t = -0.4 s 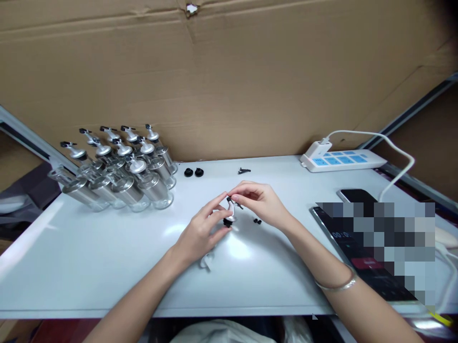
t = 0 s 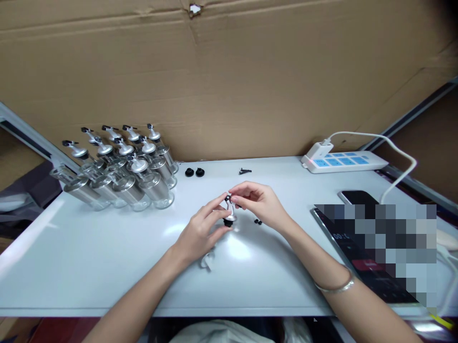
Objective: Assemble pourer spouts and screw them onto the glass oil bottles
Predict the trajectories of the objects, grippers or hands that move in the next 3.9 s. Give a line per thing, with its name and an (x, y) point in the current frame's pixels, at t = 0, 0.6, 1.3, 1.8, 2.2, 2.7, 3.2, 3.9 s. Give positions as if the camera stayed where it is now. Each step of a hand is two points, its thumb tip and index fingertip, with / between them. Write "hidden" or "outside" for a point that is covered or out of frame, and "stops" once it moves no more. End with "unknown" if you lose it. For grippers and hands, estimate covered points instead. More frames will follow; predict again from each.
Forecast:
silver pourer spout with black stopper: (229, 213) (221, 205) (221, 206) (222, 205) (223, 204) (231, 198) (230, 200) (253, 184)
black flip lever: (231, 198) (221, 191) (221, 192) (223, 193) (222, 193) (230, 185) (229, 187) (253, 170)
glass oil bottle with steel sleeve: (132, 191) (132, 191) (132, 191) (132, 191) (132, 191) (132, 191) (132, 195) (209, 203)
left hand: (228, 226)/(231, 215) (221, 216)/(221, 205) (222, 217)/(221, 206) (224, 217)/(226, 204) (223, 218)/(228, 202) (147, 184)/(120, 167) (123, 179)/(113, 167) (211, 182)/(204, 175)
right hand: (231, 199)/(229, 197) (224, 211)/(217, 188) (224, 211)/(222, 195) (220, 210)/(222, 211) (224, 210)/(223, 213) (235, 200)/(231, 203) (233, 202)/(230, 204) (258, 187)/(250, 186)

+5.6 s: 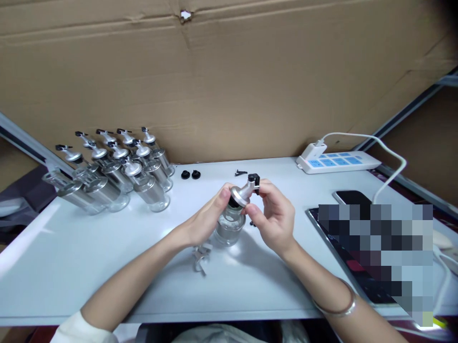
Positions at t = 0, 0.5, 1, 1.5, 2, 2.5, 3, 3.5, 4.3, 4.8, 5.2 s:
silver pourer spout with black stopper: (241, 194) (240, 195) (239, 197) (237, 200) (237, 202) (236, 205) (235, 204) (234, 206) (221, 186) (26, 165) (80, 182)
black flip lever: (254, 179) (244, 176) (244, 180) (237, 184) (237, 188) (235, 190) (235, 192) (233, 195) (219, 173) outside (68, 174)
glass oil bottle with steel sleeve: (230, 223) (229, 224) (229, 224) (229, 226) (230, 227) (230, 229) (229, 228) (229, 228) (231, 218) (106, 198) (114, 204)
silver pourer spout: (200, 265) (200, 265) (200, 265) (200, 265) (200, 265) (200, 265) (200, 265) (200, 265) (200, 265) (150, 265) (151, 249)
left hand: (228, 188)/(245, 206) (233, 186)/(254, 203) (234, 189)/(253, 202) (232, 192)/(251, 201) (233, 194)/(249, 208) (233, 197)/(248, 210) (233, 197)/(249, 206) (234, 199)/(250, 210) (225, 190)/(234, 184) (13, 166)/(61, 154) (80, 182)/(88, 179)
right hand: (245, 203)/(245, 198) (243, 203)/(240, 193) (243, 205)/(240, 191) (241, 208)/(238, 192) (238, 209)/(239, 195) (237, 211)/(238, 196) (238, 210)/(236, 195) (237, 211)/(237, 199) (267, 194)/(257, 177) (222, 215)/(216, 205) (219, 216)/(214, 210)

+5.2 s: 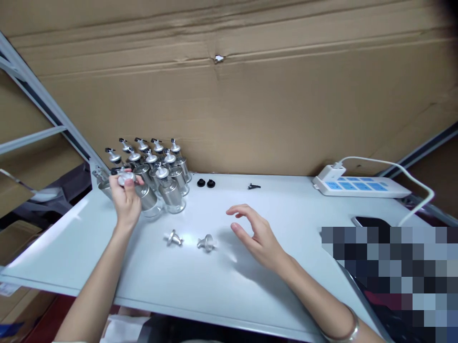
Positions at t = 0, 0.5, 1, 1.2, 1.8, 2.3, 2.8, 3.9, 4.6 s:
silver pourer spout with black stopper: (126, 178) (140, 174) stops
black flip lever: (119, 171) (135, 168) stops
silver pourer spout: (174, 239) (174, 239) (174, 239) (174, 239) (186, 231) (234, 221) (240, 220) (244, 224) (243, 224)
left hand: (127, 178)/(129, 176) (141, 173)/(143, 172) (138, 178)/(128, 170) (169, 223)/(173, 210) (181, 235)/(188, 232) (236, 225)/(235, 217) (243, 236)/(236, 214) (244, 239)/(248, 226) (243, 239)/(247, 226)
right hand: (233, 222)/(229, 216) (234, 224)/(230, 215) (232, 224)/(228, 215) (232, 223)/(228, 217) (235, 221)/(231, 213) (239, 218)/(243, 220) (241, 211)/(245, 214) (259, 218)/(264, 225) (277, 240)/(273, 242)

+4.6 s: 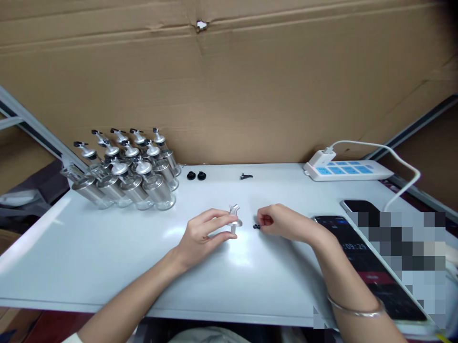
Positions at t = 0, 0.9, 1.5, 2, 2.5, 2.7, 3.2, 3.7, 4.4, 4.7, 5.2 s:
small black spout tip: (258, 227) (258, 227) (258, 227) (210, 187) (237, 204) stops
right hand: (269, 229)/(265, 232) (263, 208)/(260, 210) (211, 187)/(213, 179) (214, 188)/(212, 189) (239, 208)/(238, 207) (240, 207)/(238, 207) (241, 204)/(245, 202) (240, 208)/(244, 206) (240, 208)/(242, 208) (239, 210)/(240, 210) (234, 208)/(233, 212)

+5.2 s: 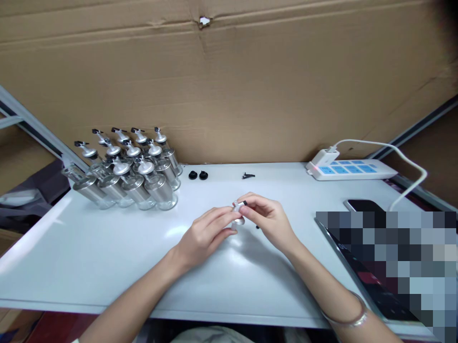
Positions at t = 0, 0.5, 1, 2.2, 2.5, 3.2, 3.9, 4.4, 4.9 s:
silver pourer spout: (238, 214) (237, 214) (244, 205) (242, 203) (239, 208) (237, 218) (237, 222) (235, 217) (233, 214)
black rubber stopper: (203, 175) (203, 175) (204, 174) (225, 214) (226, 215) (227, 217) (228, 223) (229, 220) (228, 216)
left hand: (233, 231)/(244, 215) (234, 232)/(244, 218) (204, 182)/(204, 169) (219, 218)/(220, 214) (222, 220)/(222, 215) (222, 222)/(226, 216) (228, 226)/(233, 223) (230, 227)/(224, 204) (227, 218)/(227, 209)
right hand: (238, 208)/(237, 211) (237, 207)/(240, 216) (246, 198)/(246, 203) (248, 200)/(251, 201) (244, 205)/(245, 206) (237, 219)/(239, 224) (234, 222)/(237, 228) (236, 214)/(231, 219) (234, 209)/(227, 208)

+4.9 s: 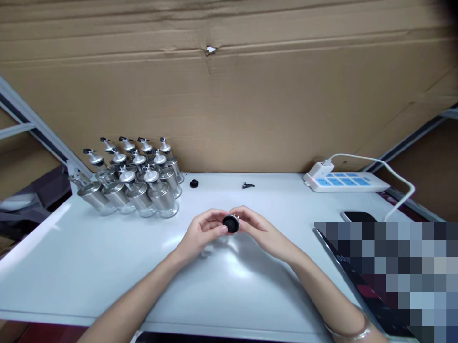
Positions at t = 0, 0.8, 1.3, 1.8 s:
left hand: (229, 228)/(228, 219) (231, 227)/(227, 217) (231, 235)/(225, 227) (225, 241)/(222, 231)
right hand: (235, 219)/(228, 217) (233, 226)/(229, 218) (235, 237)/(231, 227) (235, 241)/(230, 233)

